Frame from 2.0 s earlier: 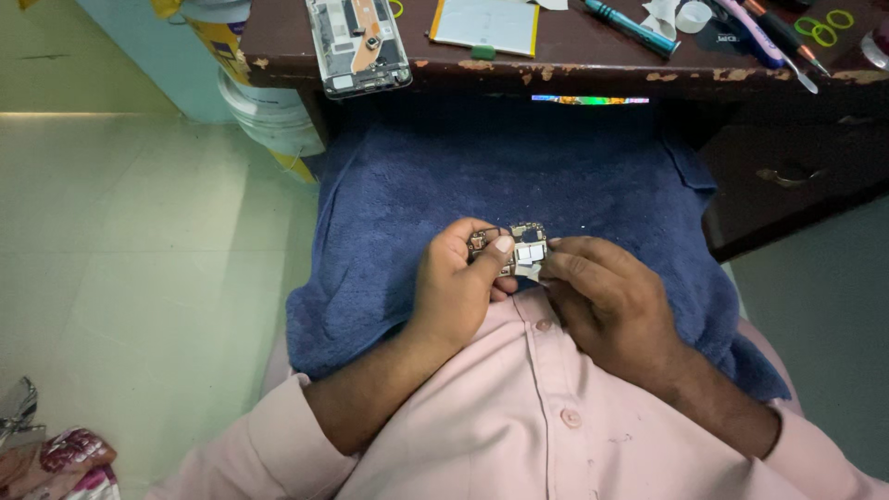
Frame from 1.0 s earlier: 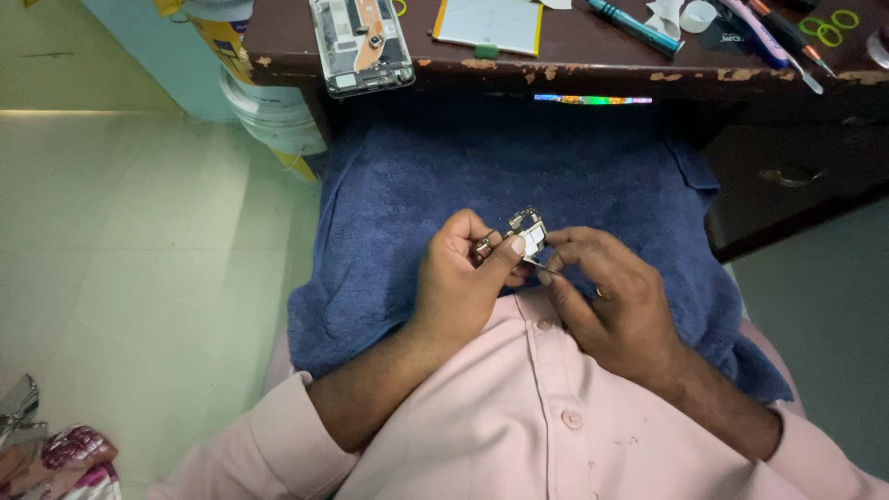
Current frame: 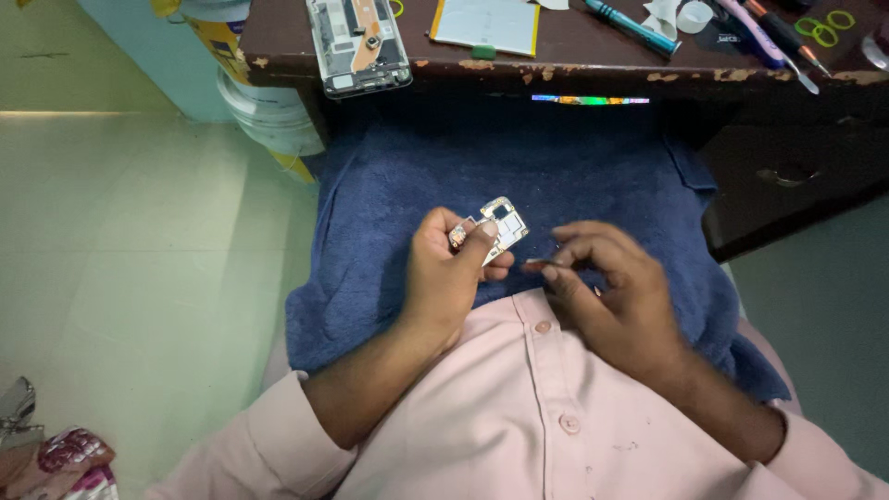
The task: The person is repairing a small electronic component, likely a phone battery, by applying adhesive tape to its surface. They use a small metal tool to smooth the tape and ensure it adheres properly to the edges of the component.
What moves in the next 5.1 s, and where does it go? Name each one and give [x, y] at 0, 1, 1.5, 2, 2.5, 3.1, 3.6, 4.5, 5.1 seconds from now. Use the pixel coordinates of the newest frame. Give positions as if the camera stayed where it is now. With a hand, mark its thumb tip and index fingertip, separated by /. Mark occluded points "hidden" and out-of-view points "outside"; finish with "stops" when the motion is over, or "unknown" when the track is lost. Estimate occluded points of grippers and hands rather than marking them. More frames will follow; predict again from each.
small phone circuit board: [496, 229] [511, 236] [512, 237] [509, 233] [512, 236] [524, 246] stops
thin metal blade: [538, 264] [550, 253] [555, 250] [605, 212] [587, 239] [570, 240] [566, 246] stops
left hand: [490, 222]/[478, 230] [531, 265]/[527, 264] [527, 268]/[530, 262] [509, 248]/[500, 198] [518, 249]/[507, 211] [523, 254]/[510, 235] stops
right hand: [554, 272]/[562, 268] [562, 271]/[569, 267] [563, 264]/[557, 260] [599, 232]/[591, 234] [587, 246]/[596, 223] [579, 248]/[578, 230] [575, 254]/[571, 240] stops

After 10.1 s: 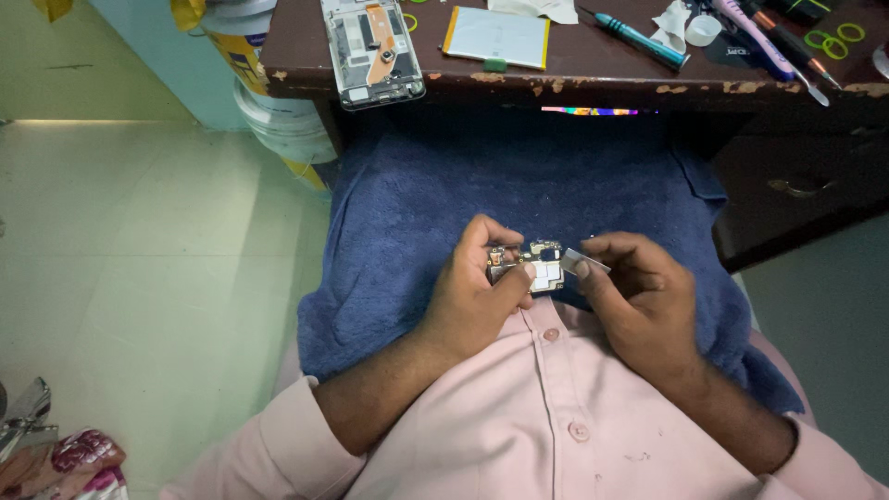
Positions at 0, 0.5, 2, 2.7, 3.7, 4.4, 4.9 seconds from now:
small phone circuit board: [531, 264] [530, 262] [540, 269] [548, 274] [549, 279] stops
left hand: [528, 270]/[521, 243] [530, 270]/[518, 247] [541, 277]/[523, 248] [549, 278]/[550, 254] [546, 269]/[549, 252] [545, 276]/[551, 256] [547, 276]/[553, 259]
right hand: [581, 267]/[583, 248] [576, 272]/[575, 253] [581, 270]/[577, 274] stops

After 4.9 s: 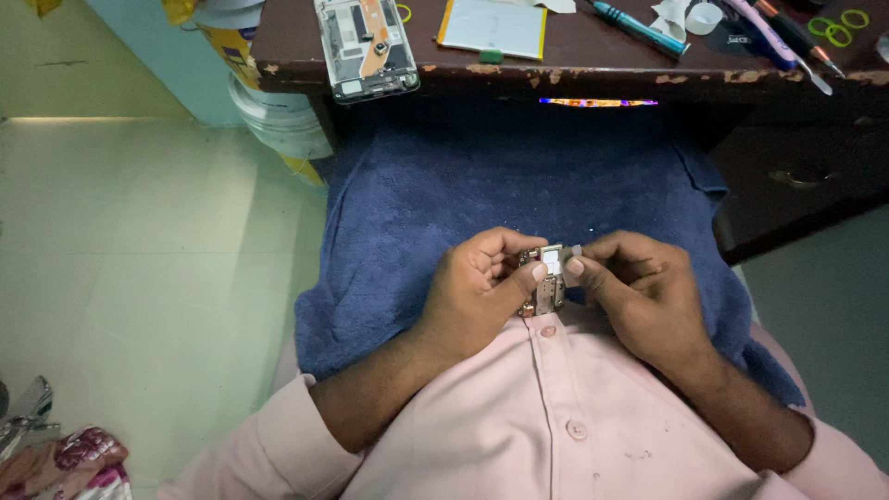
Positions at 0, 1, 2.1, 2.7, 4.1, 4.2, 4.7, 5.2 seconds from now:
small phone circuit board: [545, 276] [544, 277] [543, 274] [543, 272] [534, 251] stops
left hand: [541, 269]/[547, 251] [540, 268]/[544, 252] [541, 269]/[541, 250] [539, 264]/[543, 244] [534, 274]/[536, 226] [535, 269]/[540, 229] stops

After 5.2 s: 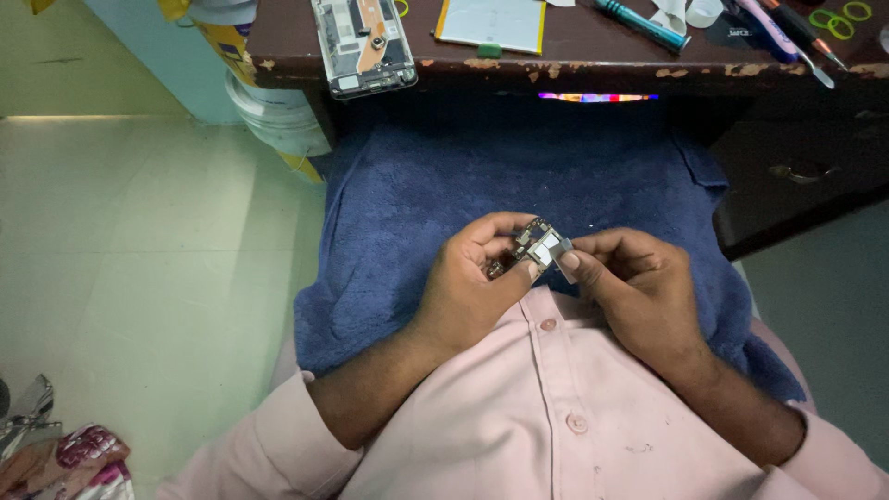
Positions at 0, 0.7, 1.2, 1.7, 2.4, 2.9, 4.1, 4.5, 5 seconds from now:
thin metal blade: [564, 256] [564, 256] [559, 264] [564, 257] [581, 242] [546, 286] [568, 246] [562, 248] [560, 252]
left hand: [534, 268]/[540, 228] [538, 268]/[536, 230] [539, 266]/[534, 230] [540, 270]/[534, 231] [529, 262]/[519, 206] [537, 268]/[537, 226] [538, 269]/[536, 229] [538, 274]/[540, 238] [537, 272]/[540, 240]
right hand: [570, 259]/[566, 253] [572, 259]/[574, 262] [559, 275]/[564, 263] [570, 263]/[569, 260] [588, 249]/[585, 244] [572, 265]/[569, 254] [578, 250]/[574, 240] [568, 254]/[561, 248] [569, 257]/[562, 250]

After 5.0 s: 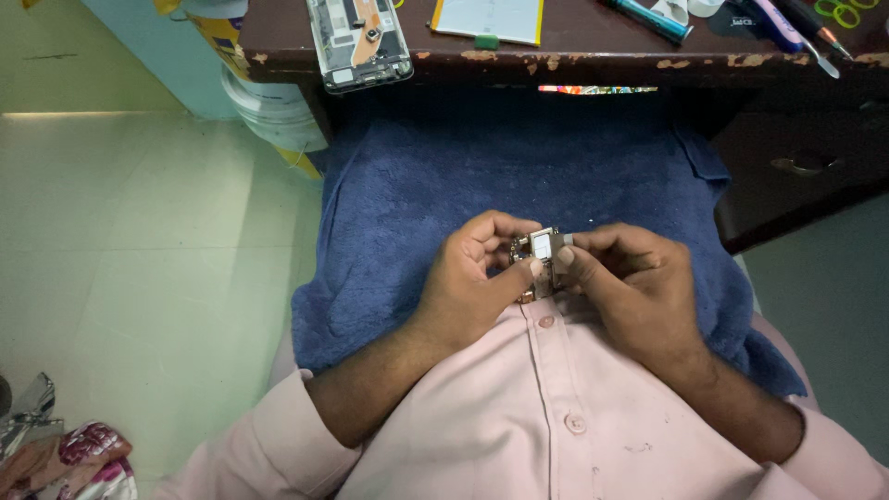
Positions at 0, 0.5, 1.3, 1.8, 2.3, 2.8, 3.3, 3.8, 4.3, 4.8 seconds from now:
thin metal blade: [560, 249] [562, 249] [563, 252] [560, 253] [558, 255] [548, 263] [564, 257] stops
left hand: [537, 269]/[540, 236] [539, 269]/[542, 238] [539, 269]/[543, 241] [540, 270]/[544, 245] [538, 269]/[543, 243] [536, 271]/[543, 242] [540, 271]/[542, 238] [532, 262]/[547, 235] [526, 250]/[552, 226] [532, 268]/[547, 218]
right hand: [569, 253]/[562, 247] [569, 254]/[565, 250] [571, 257]/[567, 253] [567, 258]/[562, 257] [564, 266]/[559, 258] [549, 277]/[556, 272] [570, 260]/[565, 258] [570, 260]/[569, 251] [571, 261]/[567, 247] [571, 262]/[567, 255]

